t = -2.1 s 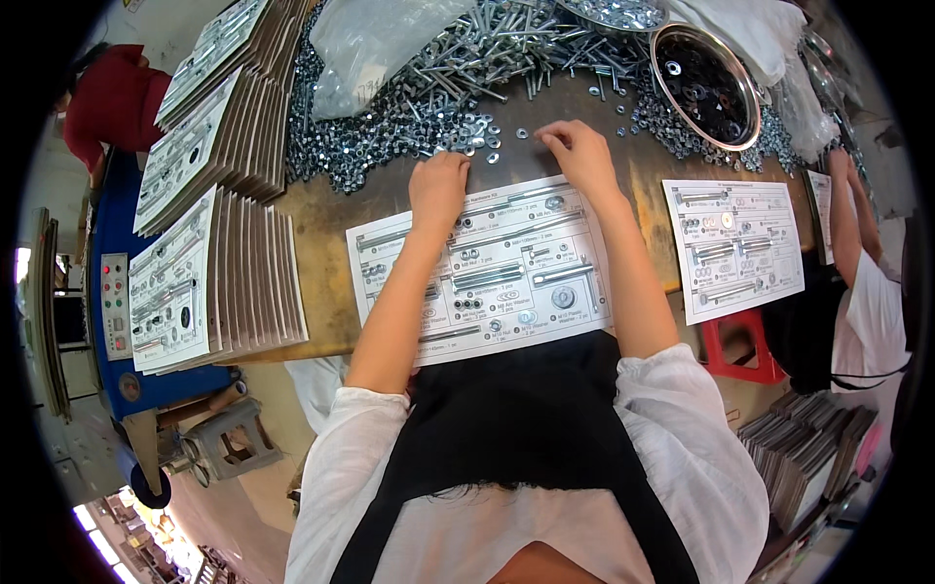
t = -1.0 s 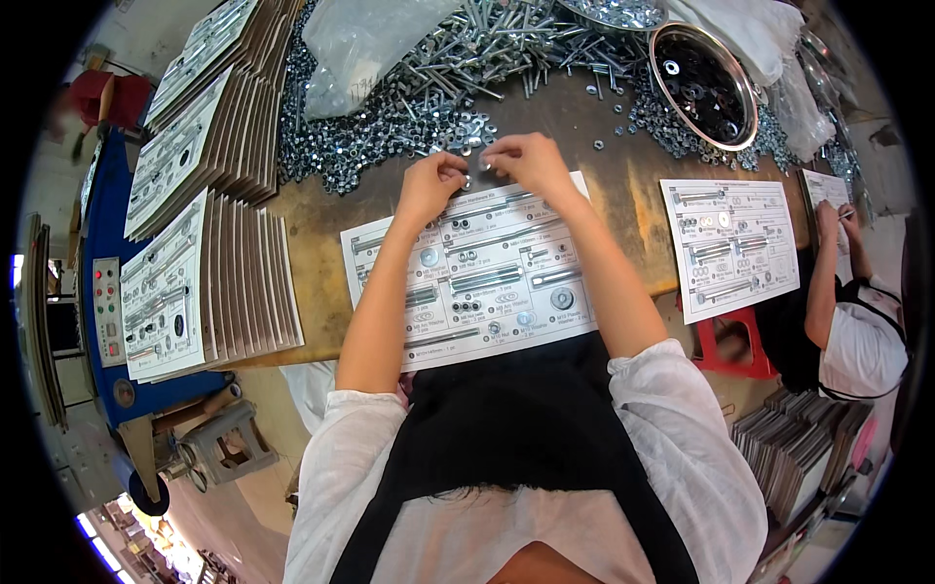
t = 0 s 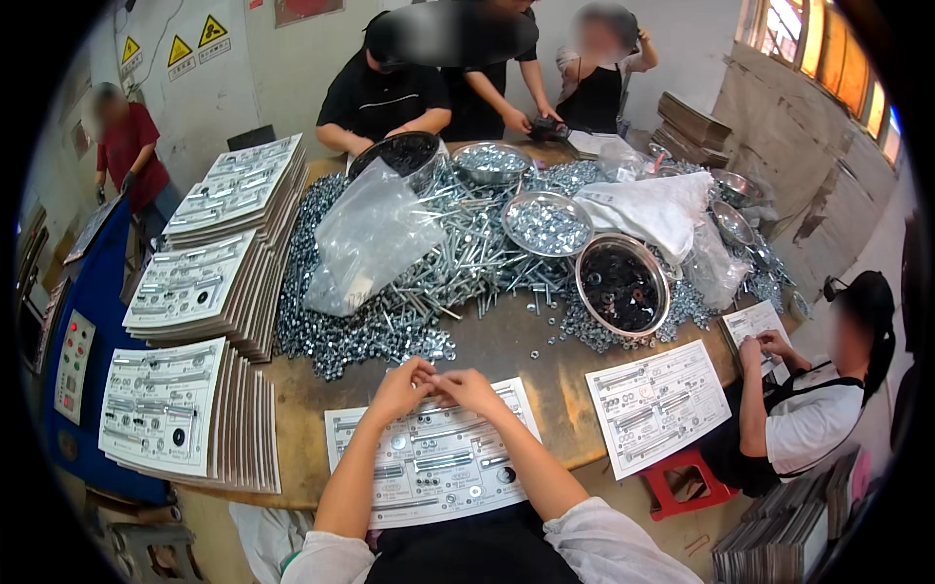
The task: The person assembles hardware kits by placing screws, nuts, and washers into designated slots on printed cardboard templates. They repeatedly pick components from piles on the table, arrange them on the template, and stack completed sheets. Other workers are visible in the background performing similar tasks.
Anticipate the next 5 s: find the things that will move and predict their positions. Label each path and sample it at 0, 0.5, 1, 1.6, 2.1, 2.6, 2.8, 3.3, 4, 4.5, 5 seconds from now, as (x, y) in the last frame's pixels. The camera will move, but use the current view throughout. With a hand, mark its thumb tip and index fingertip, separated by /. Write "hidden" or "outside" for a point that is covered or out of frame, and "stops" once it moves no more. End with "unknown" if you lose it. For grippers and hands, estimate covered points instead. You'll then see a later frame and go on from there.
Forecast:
small bunch of silver washers: (436, 396) (444, 424) (455, 459) (462, 475) (459, 476) (459, 476) (459, 476) (459, 476) (459, 476) (459, 476) hidden
small bunch of silver washers: hidden hidden hidden hidden hidden hidden (434, 366) (421, 395) (398, 483) (397, 484) hidden
left hand: (432, 388)/(430, 376) (442, 442)/(447, 422) (450, 466)/(451, 448) (462, 481)/(460, 469) (406, 379)/(400, 374) (399, 371)/(397, 369) (393, 364)/(395, 363) (412, 399)/(413, 387) (398, 492)/(396, 479) (327, 488)/(323, 477) (347, 518)/(344, 492)
right hand: (434, 382)/(433, 387) (443, 432)/(430, 425) (459, 466)/(446, 447) (511, 423)/(500, 416) (432, 377)/(429, 367) (433, 366)/(434, 358) (436, 372)/(435, 364) (420, 399)/(422, 379) (441, 418)/(433, 411) (543, 412)/(544, 399) (546, 414)/(541, 412)

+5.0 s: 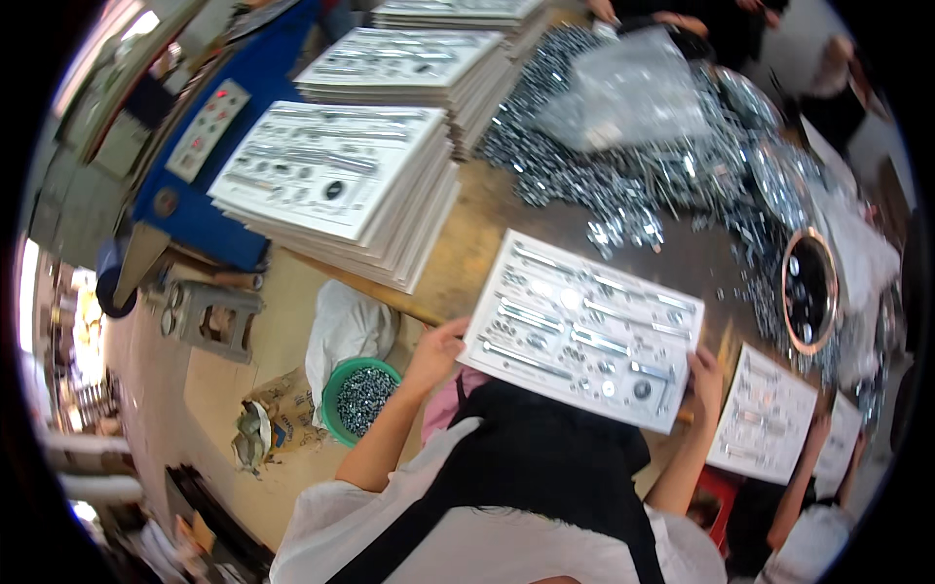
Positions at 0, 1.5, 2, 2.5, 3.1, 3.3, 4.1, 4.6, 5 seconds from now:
printed cardboard hardware template: (581, 328) (315, 153) stops
printed cardboard hardware template: (763, 416) (763, 416) (763, 416) (763, 416) (758, 418) (754, 417) (648, 362) (614, 333) (617, 332)
left hand: (460, 349)/(474, 322) (220, 169)/(234, 147) (221, 169)/(235, 159) (287, 215)/(291, 204) (700, 447)/(689, 455) (699, 437)/(689, 451) (523, 365)/(523, 383) (467, 351)/(448, 367) (452, 311)/(450, 315)
right hand: (688, 354)/(684, 349) (425, 132)/(425, 129) (429, 142)/(428, 139) (690, 270)/(684, 257) (750, 475)/(758, 470) (751, 474)/(758, 474) (688, 446)/(700, 437) (704, 377)/(700, 373) (746, 245)/(756, 237)

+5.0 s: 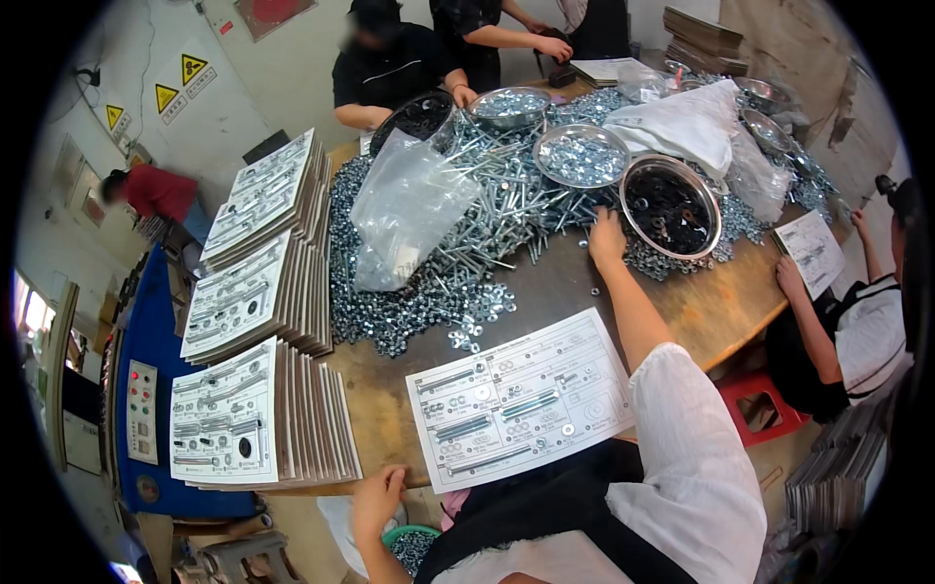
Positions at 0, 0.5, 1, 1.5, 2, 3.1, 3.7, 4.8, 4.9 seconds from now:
long silver bolt: hidden hidden (523, 228) (542, 257) (476, 387) hidden (550, 361) hidden hidden
long silver bolt: hidden hidden hidden hidden hidden hidden hidden (503, 261) (500, 287)
long silver bolt: hidden hidden hidden hidden hidden hidden hidden (554, 274) (551, 295)
left hand: (399, 472)/(403, 474) (419, 456)/(418, 449) (430, 476)/(427, 469) (450, 461)/(451, 452) (447, 380)/(465, 381) (532, 368)/(537, 357) (541, 372)/(543, 367) (493, 291)/(501, 291) (492, 301)/(499, 300)
right hand: (594, 225)/(597, 210) (520, 217)/(503, 199) (530, 232)/(529, 224) (548, 265)/(552, 253) (500, 384)/(495, 372) (578, 327)/(572, 324) (569, 361)/(558, 356) (554, 290)/(547, 292) (556, 300)/(550, 298)

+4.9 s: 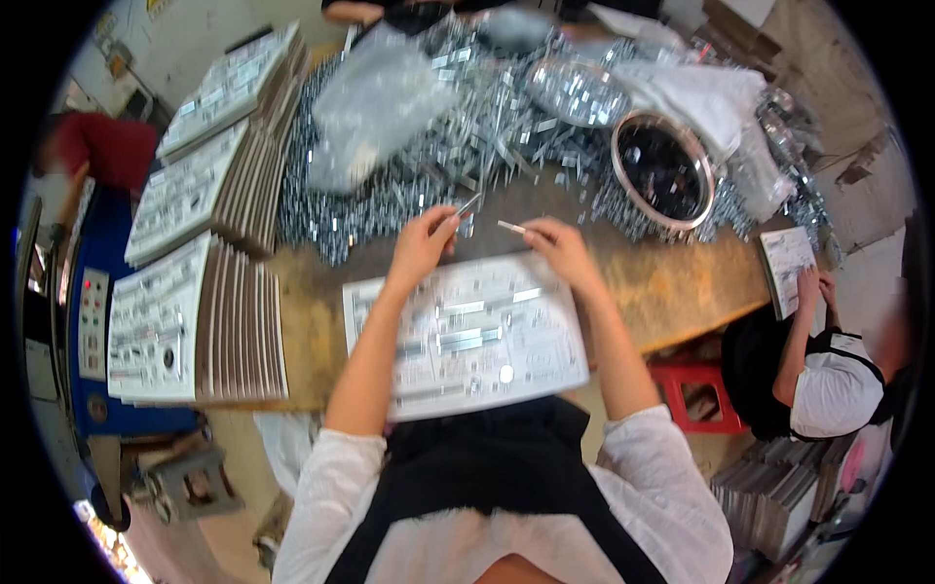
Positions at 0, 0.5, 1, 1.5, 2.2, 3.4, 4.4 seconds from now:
long silver bolt: (463, 209) (484, 281) hidden hidden hidden hidden hidden
long silver bolt: (517, 229) (525, 272) hidden hidden hidden hidden hidden
left hand: (451, 223)/(459, 223) (463, 288)/(469, 280) (466, 286)/(468, 276) (460, 290)/(466, 282) (458, 318)/(467, 312) (438, 344)/(445, 335) (480, 303)/(487, 303)
right hand: (521, 235)/(515, 231) (531, 276)/(524, 268) (533, 261)/(528, 251) (577, 162)/(578, 161) (567, 153)/(575, 160) (567, 169)/(566, 187) (502, 322)/(510, 287)

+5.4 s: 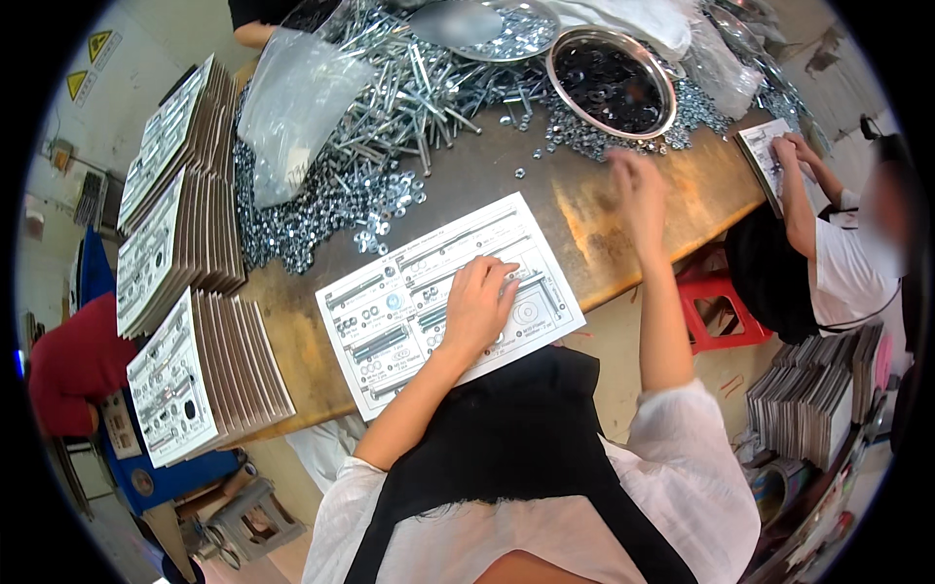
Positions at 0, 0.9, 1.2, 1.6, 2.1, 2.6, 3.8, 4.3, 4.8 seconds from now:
large black washer: hidden (530, 244) (540, 305) (530, 311) stops
left hand: (517, 286)/(516, 270) (431, 315)/(435, 307) (414, 322)/(421, 313) (389, 343)/(394, 334) (391, 332)/(396, 325) (399, 320)/(403, 313) (408, 320)/(413, 312) (397, 329)/(403, 322) (401, 328)/(405, 321)
right hand: (617, 166)/(613, 156) (548, 240)/(542, 227) (547, 308)/(546, 297) (536, 307)/(539, 298) (622, 118)/(621, 114) (602, 96)/(601, 90) (605, 102)/(602, 96) (600, 113)/(600, 96) (620, 99)/(626, 89)

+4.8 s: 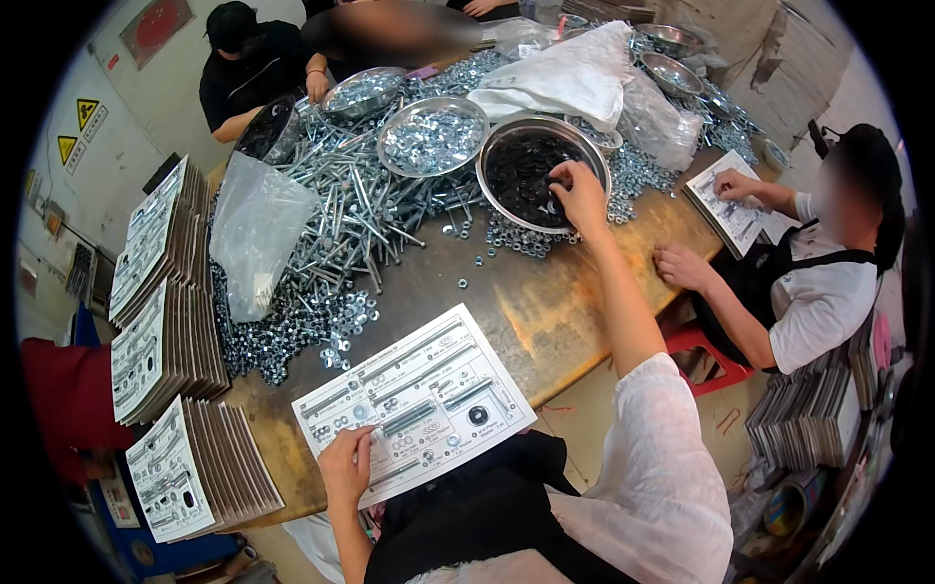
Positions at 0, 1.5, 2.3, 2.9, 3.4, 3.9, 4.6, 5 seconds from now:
small silver nut: hidden hidden hidden (542, 182) (569, 260) (573, 246) hidden hidden
left hand: (365, 437)/(368, 432) (375, 435)/(378, 429) (383, 433)/(386, 427) (375, 439)/(377, 435) (383, 434)/(386, 430) (373, 444)/(375, 438) (320, 460)/(320, 453) (326, 467)/(326, 463)
right hand: (551, 187)/(555, 175) (557, 211)/(548, 202) (540, 202)/(530, 194) (542, 190)/(542, 179) (572, 267)/(575, 255) (572, 257)/(578, 239) (521, 348)/(506, 326) (526, 356)/(510, 336)

